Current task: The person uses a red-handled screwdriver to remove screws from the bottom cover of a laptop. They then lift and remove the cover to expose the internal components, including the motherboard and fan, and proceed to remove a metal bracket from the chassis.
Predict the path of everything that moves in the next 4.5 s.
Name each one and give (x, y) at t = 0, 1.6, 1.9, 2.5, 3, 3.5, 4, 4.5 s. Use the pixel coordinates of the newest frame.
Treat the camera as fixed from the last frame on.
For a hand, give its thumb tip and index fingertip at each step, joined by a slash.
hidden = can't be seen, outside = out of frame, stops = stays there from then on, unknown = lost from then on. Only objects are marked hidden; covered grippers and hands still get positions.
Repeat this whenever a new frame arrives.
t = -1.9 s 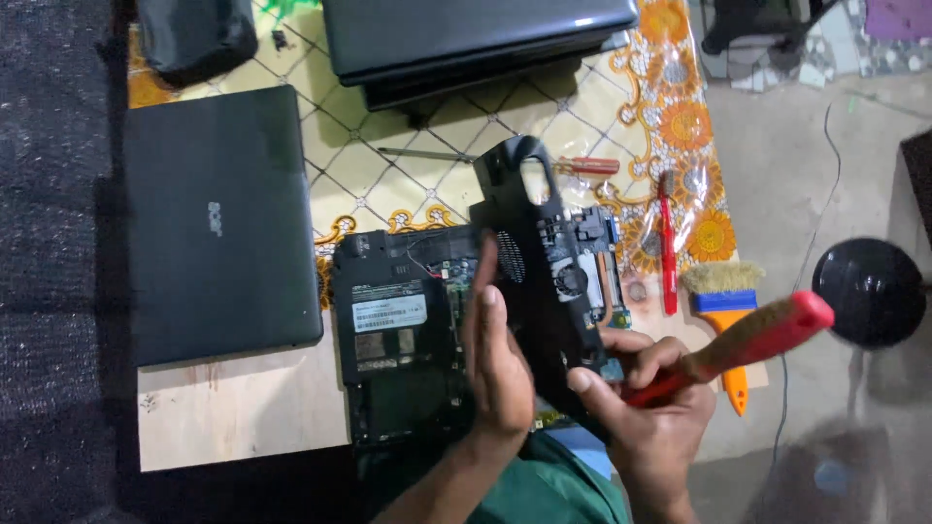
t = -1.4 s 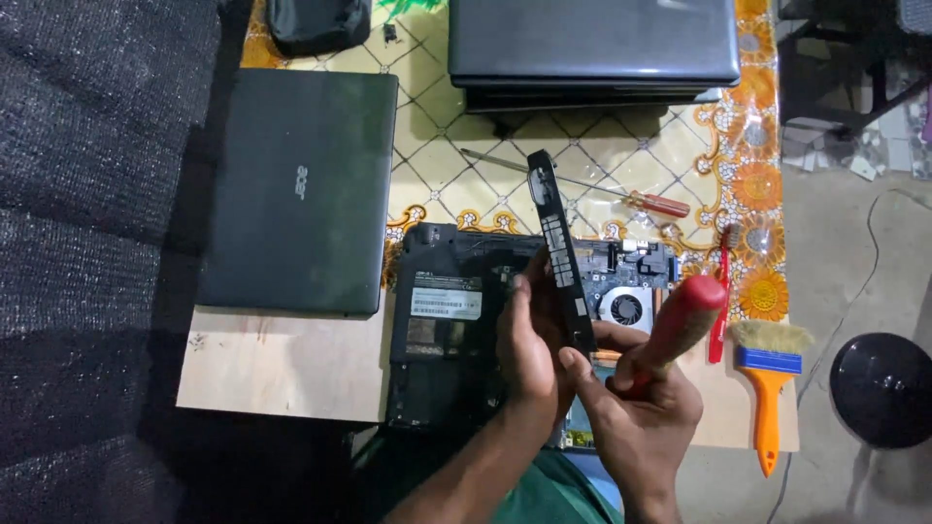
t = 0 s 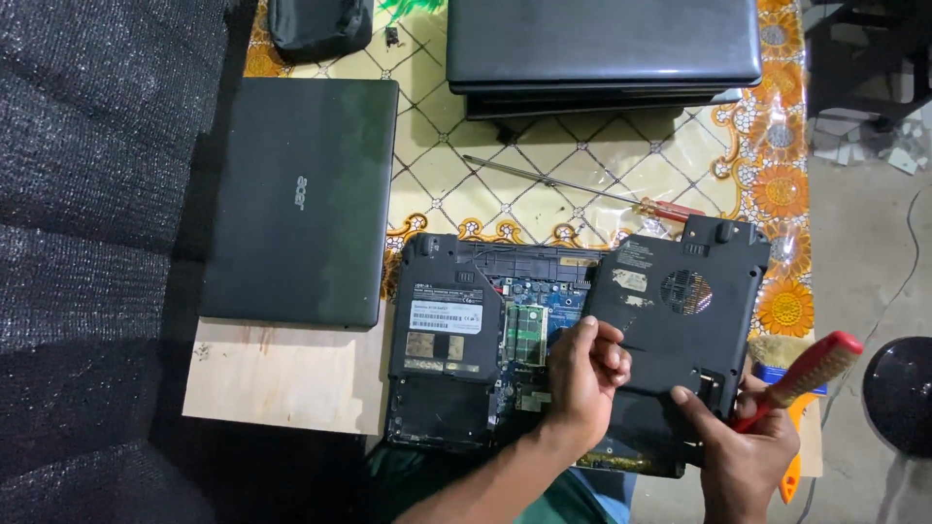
black laptop bottom cover panel: (673, 338) (661, 361) (659, 347) (656, 341) (653, 338) (659, 349) (625, 351) (574, 358)
screwdriver with red and olive handle: (794, 383) (796, 423) (781, 406) (774, 398) (773, 398) (791, 400) (764, 409) (700, 409)
left hand: (593, 322)/(618, 341) (488, 209)/(495, 213) (487, 215)/(496, 208) (526, 185)/(535, 179) (551, 196)/(556, 184) (574, 312)/(569, 281) (573, 411)/(524, 336) (506, 390)/(511, 340)
right hand: (680, 387)/(730, 396) (675, 434)/(708, 412) (673, 414)/(727, 430) (672, 405)/(725, 433) (672, 399)/(720, 425) (688, 409)/(733, 435) (659, 428)/(700, 444) (609, 434)/(642, 406)

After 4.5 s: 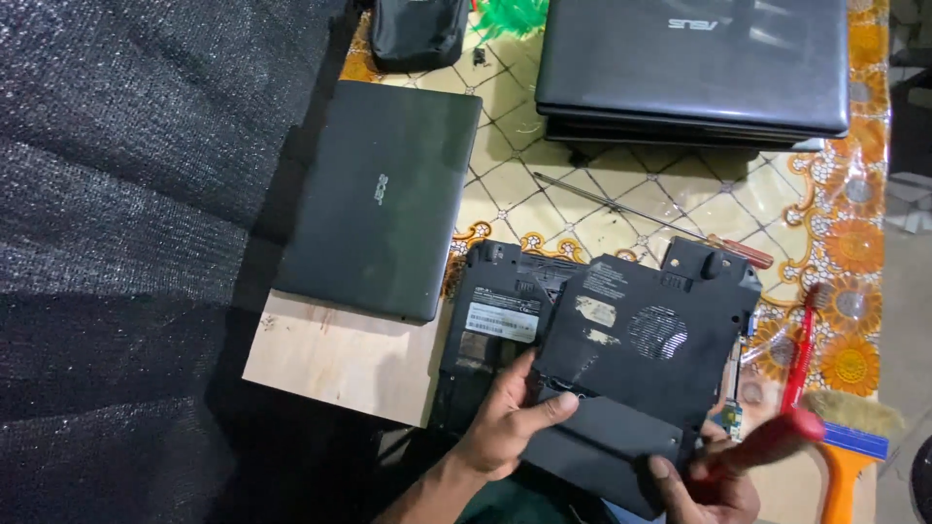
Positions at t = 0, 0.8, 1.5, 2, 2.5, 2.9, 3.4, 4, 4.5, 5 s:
black laptop bottom cover panel: (633, 376) (327, 186) (321, 203) (326, 202) (340, 198) (340, 200) (349, 199) (344, 206) stops
screwdriver with red and olive handle: (757, 447) (829, 497) (801, 486) (779, 428) (772, 401) (770, 393) (770, 391) (768, 388) (768, 387) (820, 418)
left hand: (571, 392)/(577, 348) (300, 237)/(294, 216) (298, 240)/(295, 228) (322, 244)/(281, 221) (329, 241)/(309, 223) (328, 242)/(309, 224) (321, 255)/(300, 231) (567, 486)/(566, 410) (563, 483)/(564, 416) (518, 459)/(519, 410)
right hand: (658, 458)/(694, 436) (748, 496)/(767, 504) (746, 494)/(753, 499) (779, 474)/(787, 462) (771, 439)/(785, 433) (770, 427)/(790, 425) (766, 427)/(780, 425) (756, 416)/(783, 412) (762, 419)/(782, 414) (802, 454)/(810, 446)

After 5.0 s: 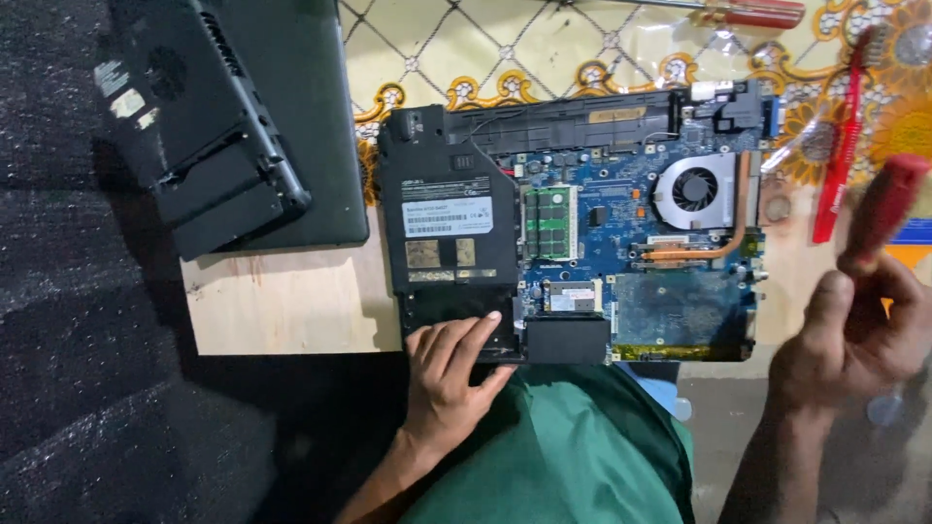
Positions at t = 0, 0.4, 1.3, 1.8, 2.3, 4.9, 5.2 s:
screwdriver with red and olive handle: (874, 226) (687, 303) (673, 306) (679, 301) (692, 302) hidden hidden
opened laptop with exposed blue motherboard: (571, 230) (571, 230) (567, 233) (570, 233) (577, 230) (548, 227) (554, 226)
left hand: (508, 361)/(491, 317) (449, 363)/(420, 334) (434, 366)/(389, 318) (432, 345)/(406, 333) (422, 341)/(401, 327) (395, 371)/(380, 317) (391, 363)/(378, 323)
right hand: (846, 277)/(858, 264) (631, 344)/(656, 327) (607, 343)/(642, 343) (607, 344)/(642, 346) (616, 348)/(653, 341) (500, 399)/(525, 416) unknown

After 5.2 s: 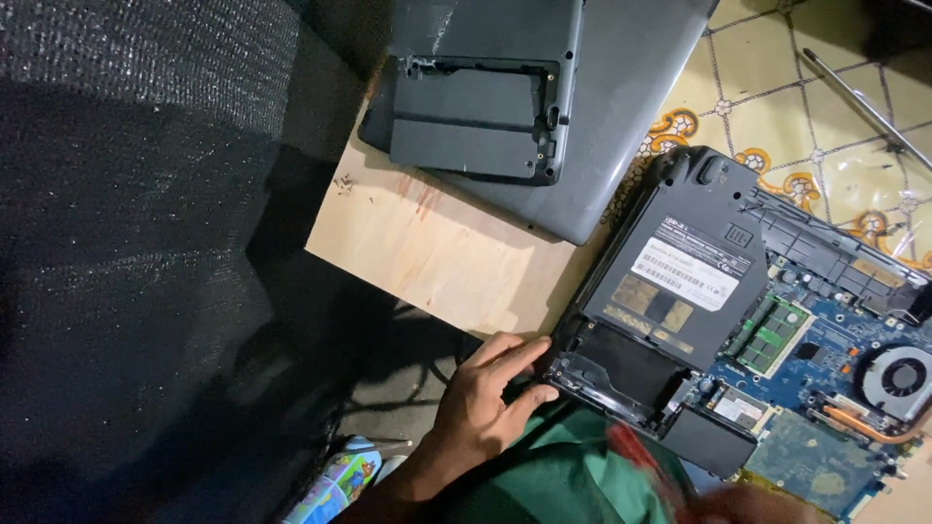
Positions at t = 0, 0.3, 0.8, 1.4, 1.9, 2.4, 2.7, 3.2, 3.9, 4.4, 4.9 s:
screwdriver with red and olive handle: hidden (629, 481) (622, 489) (598, 504) (571, 501) (542, 497) (565, 495) (547, 466) (557, 446) (555, 449) (549, 434)
left hand: (552, 390)/(549, 340) (554, 410)/(548, 356) (548, 403)/(542, 359) (554, 523)/outside outside outside outside outside/(592, 484) outside/(613, 474) outside/(555, 477) (603, 504)/(590, 456)

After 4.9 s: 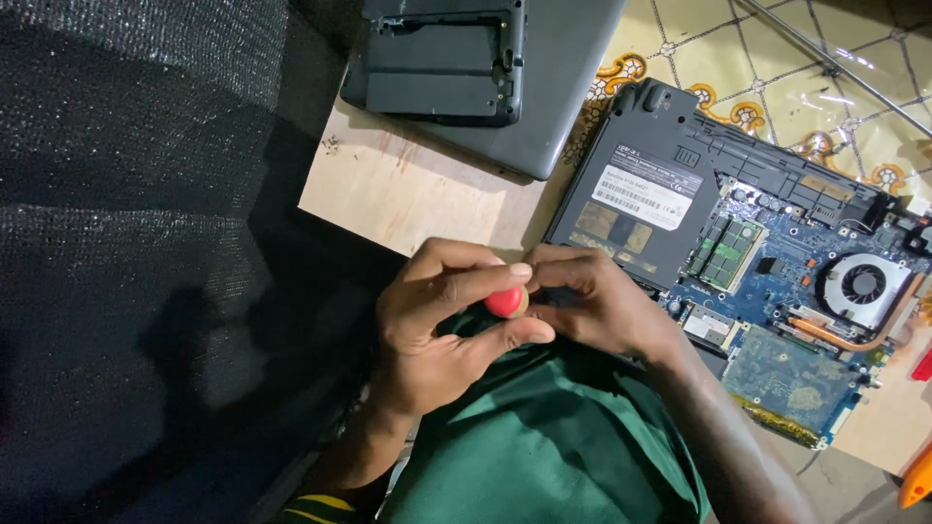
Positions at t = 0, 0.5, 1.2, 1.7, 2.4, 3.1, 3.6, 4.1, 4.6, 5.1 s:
screwdriver with red and olive handle: (507, 300) (509, 301) (519, 318) (590, 260) (566, 265) (568, 276) (567, 279) (584, 271) (588, 287) (682, 331)
left hand: (549, 336)/(524, 272) (542, 331)/(518, 271) (542, 346)/(536, 302) (506, 303)/(499, 276) (521, 312)/(518, 295) (530, 312)/(521, 299) stops
right hand: (513, 317)/(505, 304) (519, 316)/(512, 306) (522, 314)/(519, 318) (536, 305)/(534, 302) (532, 306)/(530, 305) (533, 311)/(532, 307) (529, 311)/(531, 309) (525, 306)/(536, 303) (531, 311)/(547, 313) (582, 317)/(594, 310)

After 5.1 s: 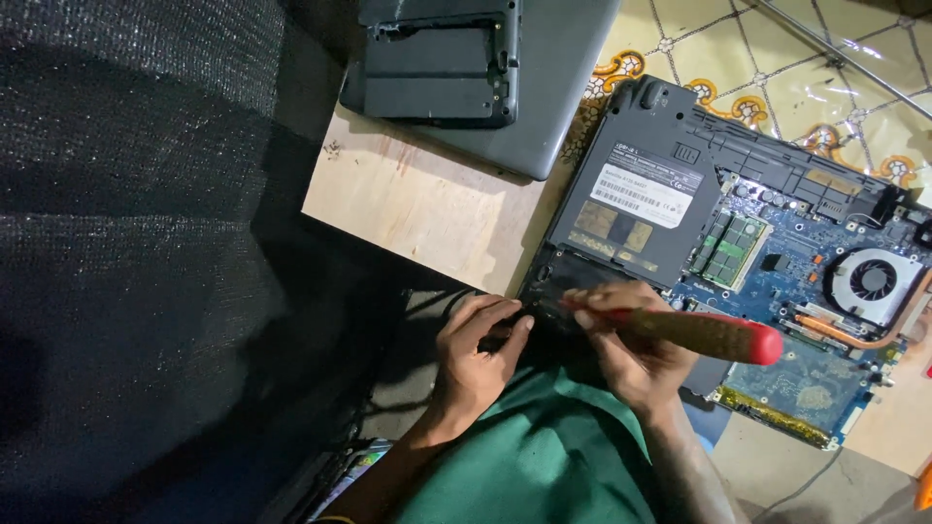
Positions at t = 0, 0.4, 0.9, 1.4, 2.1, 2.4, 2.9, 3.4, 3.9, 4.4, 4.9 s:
screwdriver with red and olive handle: (681, 330) (727, 355) (911, 390) (914, 390) outside (788, 364) (798, 381) (856, 402) (880, 415) (876, 404) (844, 374)
left hand: (529, 317)/(522, 302) (530, 321)/(523, 316) (553, 335)/(524, 281) (555, 329)/(531, 279) (568, 337)/(529, 256) (570, 328)/(532, 250) (574, 327)/(532, 254) (565, 330)/(535, 250) (555, 329)/(538, 250) (557, 327)/(536, 249) (546, 334)/(529, 256)
right hand: (580, 317)/(592, 311) (618, 334)/(634, 328) (828, 373)/(853, 361) (810, 356)/(824, 342) (819, 319)/(828, 305) (743, 366)/(757, 373) (715, 379)/(749, 413) (721, 385)/(750, 380) (731, 385)/(765, 405) (733, 376)/(766, 395) (736, 362)/(753, 367)

